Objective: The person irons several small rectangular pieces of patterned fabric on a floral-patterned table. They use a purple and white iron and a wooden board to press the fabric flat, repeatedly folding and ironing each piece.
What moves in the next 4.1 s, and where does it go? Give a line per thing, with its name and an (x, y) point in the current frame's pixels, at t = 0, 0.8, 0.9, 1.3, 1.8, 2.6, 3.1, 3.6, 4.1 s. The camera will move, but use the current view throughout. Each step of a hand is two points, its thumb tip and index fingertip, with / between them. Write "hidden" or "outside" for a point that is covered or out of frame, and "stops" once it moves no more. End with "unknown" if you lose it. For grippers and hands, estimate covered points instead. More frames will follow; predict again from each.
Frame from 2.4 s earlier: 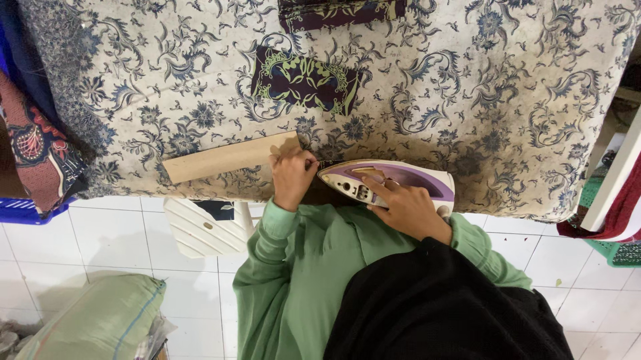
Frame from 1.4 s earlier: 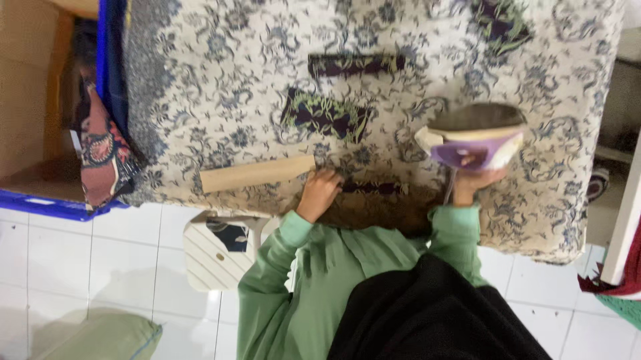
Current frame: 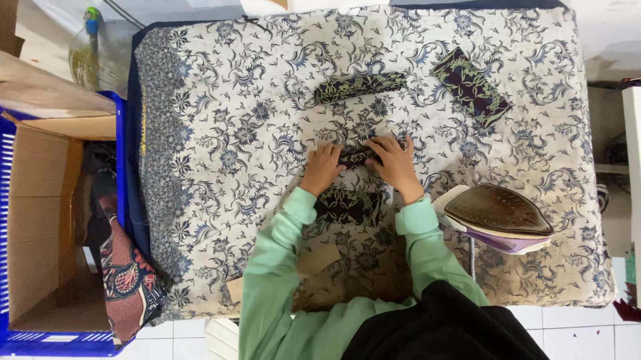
flat tan board strip: (306, 265) (306, 265) (306, 265) (306, 265) (306, 265) (306, 265) (306, 265) (306, 265) (283, 268)
dark purple patterned fabric piece: (357, 155) (351, 167) (350, 168) (334, 171) (339, 171) (335, 170) (341, 164) (333, 164) (333, 164)
dark purple patterned fabric piece: (348, 207) (348, 207) (348, 207) (348, 207) (348, 207) (348, 207) (348, 207) (350, 207) (384, 253)
left hand: (348, 164)/(344, 139) (338, 179)/(334, 148) (338, 178)/(333, 150) (322, 175)/(318, 160) (322, 177)/(328, 158) (334, 185)/(328, 150) (336, 176)/(327, 142) (341, 192)/(344, 163) (338, 238)/(328, 227)
right hand: (365, 154)/(360, 134) (353, 176)/(361, 149) (358, 173)/(361, 151) (347, 166)/(344, 154) (349, 174)/(343, 156) (330, 175)/(332, 145) (345, 169)/(354, 141) (353, 192)/(360, 180) (402, 241)/(413, 216)

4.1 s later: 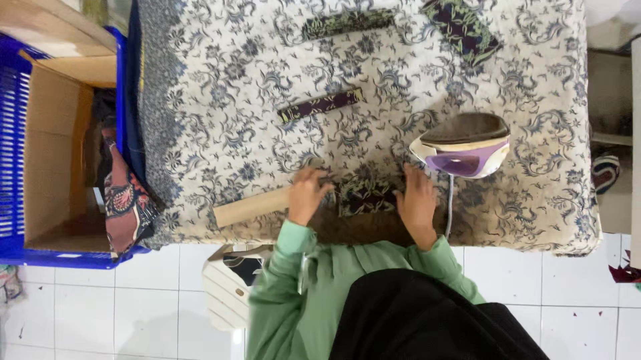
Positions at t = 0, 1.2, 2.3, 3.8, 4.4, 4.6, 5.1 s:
purple and white iron: (462, 146) (462, 146) (462, 146) (419, 157) (380, 183) (347, 194) (442, 174)
flat tan board strip: (268, 203) (373, 198) (372, 200) (381, 205) (339, 225) (339, 225) (379, 209)
dark purple patterned fabric piece: (369, 197) (362, 190) (362, 192) (351, 188) stops
left hand: (328, 187)/(319, 176) (320, 209)/(313, 203) (321, 209)/(317, 203) (354, 219)/(359, 199) (355, 250)/(350, 233) (365, 266)/(370, 250) (368, 233)/(370, 221)
right hand: (390, 191)/(400, 165) (376, 219)/(383, 195) (389, 202)/(389, 195) (404, 177)/(405, 153) (358, 214)/(367, 194) (326, 224)/(334, 204) (421, 193)/(426, 171)

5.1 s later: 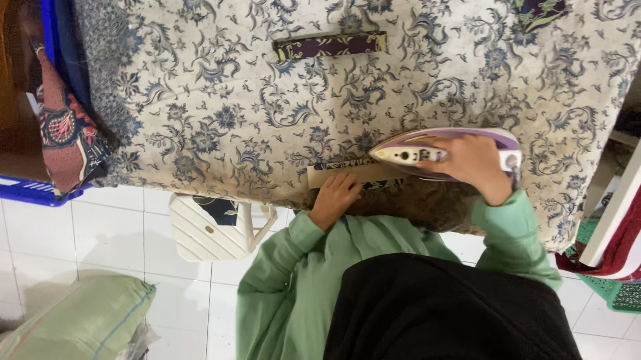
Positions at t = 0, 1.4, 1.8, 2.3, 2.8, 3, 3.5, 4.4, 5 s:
purple and white iron: (449, 154) (435, 199) (398, 199) (358, 189) (504, 117) (515, 133) (518, 139) stops
flat tan board strip: (369, 173) (375, 170) (376, 169) (416, 160) (371, 164) (373, 169) (363, 176) (263, 169) (263, 169)
left hand: (353, 196)/(357, 185) (338, 189)/(330, 182) (320, 182)/(316, 181) (268, 156)/(266, 156) (311, 170)/(302, 159) (308, 171)/(301, 166) (298, 167)/(293, 163) (329, 175)/(334, 167) (335, 169)/(332, 166)
right hand: (418, 166)/(429, 143) (401, 214)/(415, 182) (369, 215)/(386, 186) (330, 202)/(347, 186) (541, 138)/(536, 116) (544, 155)/(553, 127) (382, 161)/(389, 162) (392, 178)/(394, 174) (394, 168)/(397, 168)

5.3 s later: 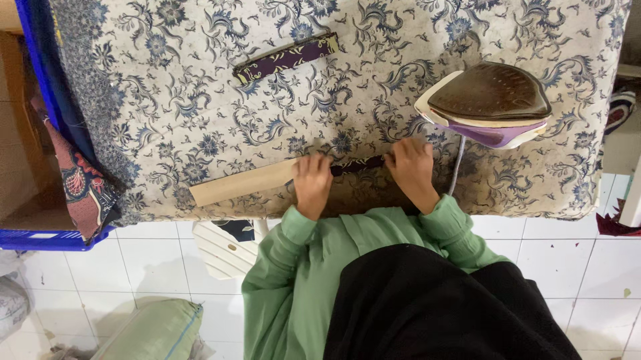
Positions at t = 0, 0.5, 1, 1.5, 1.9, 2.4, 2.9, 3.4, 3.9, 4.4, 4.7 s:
purple and white iron: (485, 106) (485, 106) (456, 160) (441, 186) (443, 184) (440, 180) (439, 175) (437, 173) (426, 172) (426, 169) (403, 171)
dark purple patterned fabric piece: (357, 165) (357, 170) (359, 172) (371, 172) (372, 170) (371, 170) (371, 171) (362, 174) (363, 171) (350, 175) (341, 177)
left hand: (331, 172)/(333, 161) (375, 182)/(379, 165) (380, 168)/(379, 165) (365, 173)/(360, 170) (366, 169)/(359, 170) (366, 168)/(360, 169) (366, 167)/(359, 169) (355, 173)/(347, 173) (356, 170)/(347, 173) (336, 176)/(329, 178) (335, 174)/(327, 176)
right hand: (387, 156)/(396, 154) (459, 157)/(498, 153) (466, 196)/(479, 167) (428, 212)/(441, 184) (437, 213)/(451, 188) (431, 215)/(432, 181) (433, 213)/(428, 176) (427, 209)/(426, 176) (424, 210)/(419, 178) (419, 203)/(415, 172) (398, 206)/(394, 176)

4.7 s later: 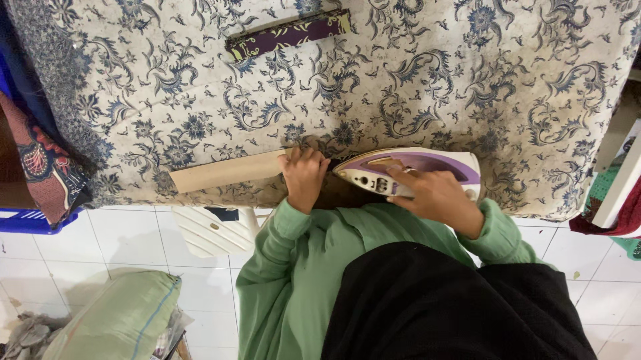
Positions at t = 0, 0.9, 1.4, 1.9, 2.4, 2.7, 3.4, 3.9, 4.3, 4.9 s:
purple and white iron: (409, 174) (382, 179) (383, 180) (369, 156) (496, 104) (499, 110) stops
dark purple patterned fabric piece: (334, 164) (317, 168) (318, 161) (335, 150) (352, 140) (343, 136) (288, 15) (285, 23) stops
dark purple patterned fabric piece: hidden hidden hidden hidden outside outside outside outside outside (330, 159)
left hand: (328, 161)/(319, 162) (314, 160)/(309, 161) (314, 158)/(307, 157) (253, 147)/(252, 146) (323, 143)/(321, 137) (318, 129)/(317, 124) (265, 21)/outside (240, 54)/(228, 31) (294, 75)/(287, 47) (298, 143)/(294, 130)
right hand: (392, 200)/(390, 169) (366, 204)/(365, 170) (366, 200)/(368, 166) (359, 163)/(359, 137) (506, 106)/(531, 79) (383, 134)/(396, 116) outside outside outside (362, 151)/(363, 138)

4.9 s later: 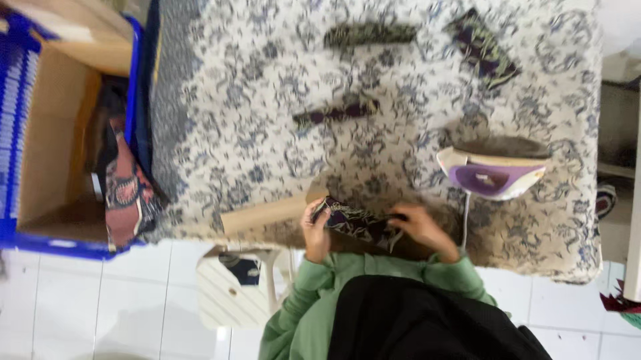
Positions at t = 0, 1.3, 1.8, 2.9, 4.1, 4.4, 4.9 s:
flat tan board strip: (272, 211) (277, 217) (378, 192) (384, 190) (383, 190) (381, 192) (387, 189)
dark purple patterned fabric piece: (359, 222) (371, 193) (372, 183) (372, 183) (371, 180) (374, 204) (384, 202)
left hand: (332, 207)/(329, 197) (305, 225)/(291, 201) (329, 200)/(326, 188) (330, 189)/(326, 186) (344, 194)/(353, 173) (347, 184)/(361, 171) (356, 195)/(367, 174)
right hand: (387, 218)/(387, 208) (355, 222)/(358, 193) (406, 191)/(412, 175) (391, 207)/(398, 192) (400, 191)/(392, 171) (402, 188)/(390, 174) (448, 194)/(472, 191)

